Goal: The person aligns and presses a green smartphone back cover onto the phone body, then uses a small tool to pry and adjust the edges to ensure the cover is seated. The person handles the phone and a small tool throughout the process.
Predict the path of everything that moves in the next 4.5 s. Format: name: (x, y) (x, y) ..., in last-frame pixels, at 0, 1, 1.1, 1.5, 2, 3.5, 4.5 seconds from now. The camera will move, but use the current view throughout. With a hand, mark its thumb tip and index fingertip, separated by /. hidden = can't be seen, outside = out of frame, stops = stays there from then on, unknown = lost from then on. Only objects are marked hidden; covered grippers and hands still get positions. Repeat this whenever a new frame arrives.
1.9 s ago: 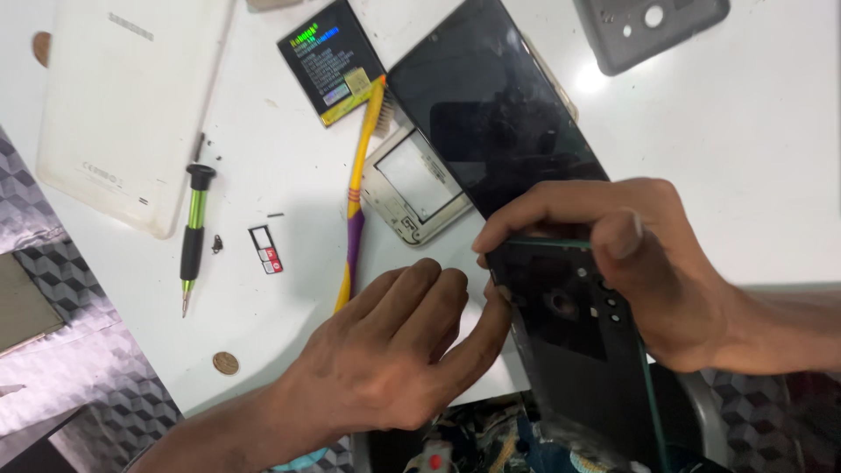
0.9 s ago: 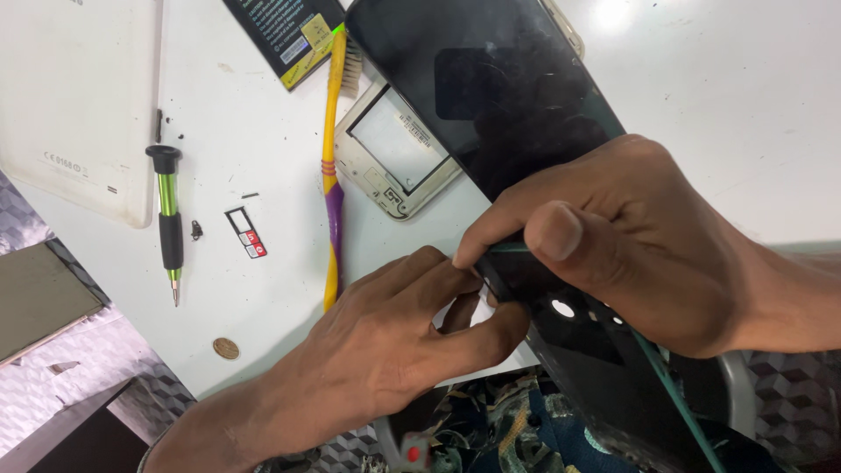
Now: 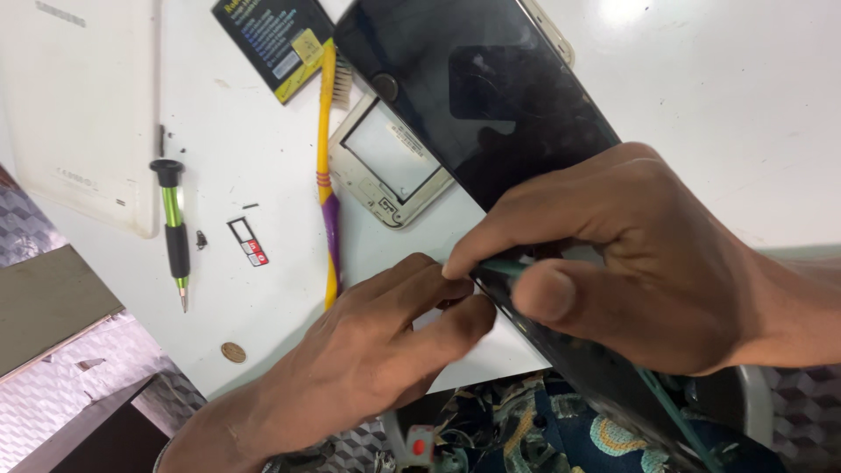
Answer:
green smartphone back cover with black interior: (598, 365) (520, 344) (522, 343) (523, 339) (522, 337) (516, 329) (512, 329)
left hand: (458, 325)/(487, 305) (404, 301)/(413, 254) (403, 301)/(411, 253) (402, 297)/(416, 259) (402, 294)/(416, 265) stops
right hand: (552, 287)/(474, 272) outside/(579, 136) outside/(579, 137) outside/(577, 133) unknown

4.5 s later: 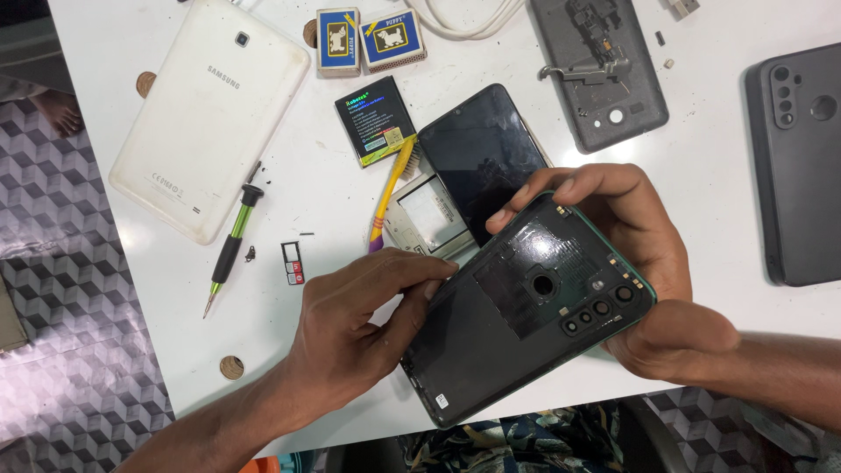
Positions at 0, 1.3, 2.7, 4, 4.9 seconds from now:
green smartphone back cover with black interior: (518, 313) (503, 303) (469, 276) (518, 299) (522, 302)
left hand: (426, 292)/(446, 268) (435, 366)/(459, 350) (409, 273)/(414, 247) (436, 309)/(439, 276) (443, 321)/(446, 287)
right hand: (722, 327)/(556, 201) (586, 261)/(588, 240) (542, 222)/(531, 175) (485, 276)/(501, 252) (466, 281)/(518, 266)

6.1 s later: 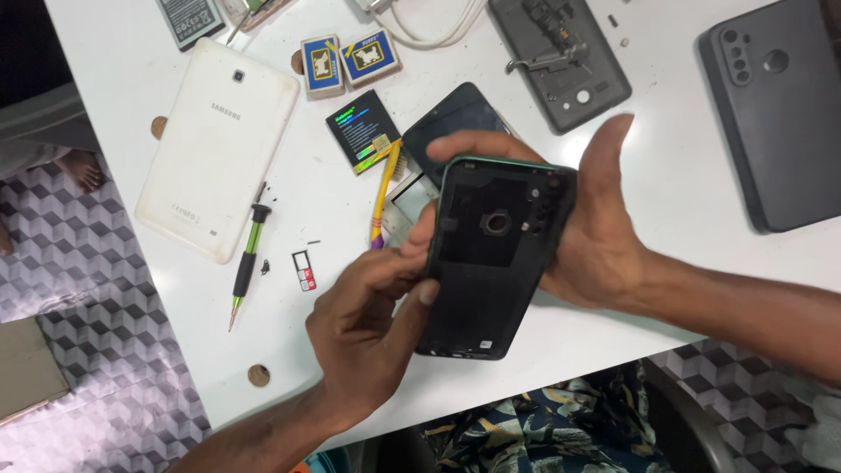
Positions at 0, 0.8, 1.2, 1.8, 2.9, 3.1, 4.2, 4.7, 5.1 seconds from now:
green smartphone back cover with black interior: (489, 258) (516, 275) (521, 272) (519, 273) (478, 271) (421, 232) (421, 243) stops
left hand: (428, 288)/(422, 255) (492, 371)/(463, 320) (504, 371)/(472, 318) (499, 369)/(471, 320) (412, 284)/(399, 260) (372, 269)/(349, 239) (417, 316)/(372, 299) stops
right hand: (632, 110)/(424, 166) (577, 131)/(485, 292) (574, 128)/(494, 294) (572, 131)/(490, 299) (597, 123)/(451, 215) (492, 207)/(445, 204) (456, 221)/(439, 213) (452, 228)/(442, 213) (451, 237)/(444, 214)

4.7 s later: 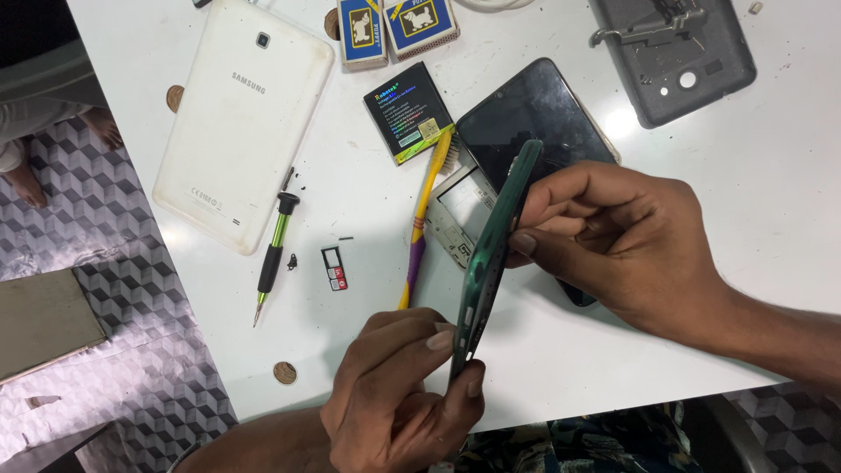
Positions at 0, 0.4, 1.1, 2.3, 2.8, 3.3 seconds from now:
green smartphone back cover with black interior: (493, 260) (499, 261) (487, 255) (520, 276) (522, 276) (517, 258)
left hand: (483, 343)/(439, 325) (483, 345)/(439, 329) (477, 339)/(433, 323) (488, 346)/(463, 334) (496, 352)/(465, 338) (468, 316)/(439, 297)
right hand: (528, 241)/(518, 223) (526, 252)/(523, 226) (528, 248)/(520, 218) (546, 245)/(516, 201) (550, 242)/(510, 202) (606, 195)/(512, 216)

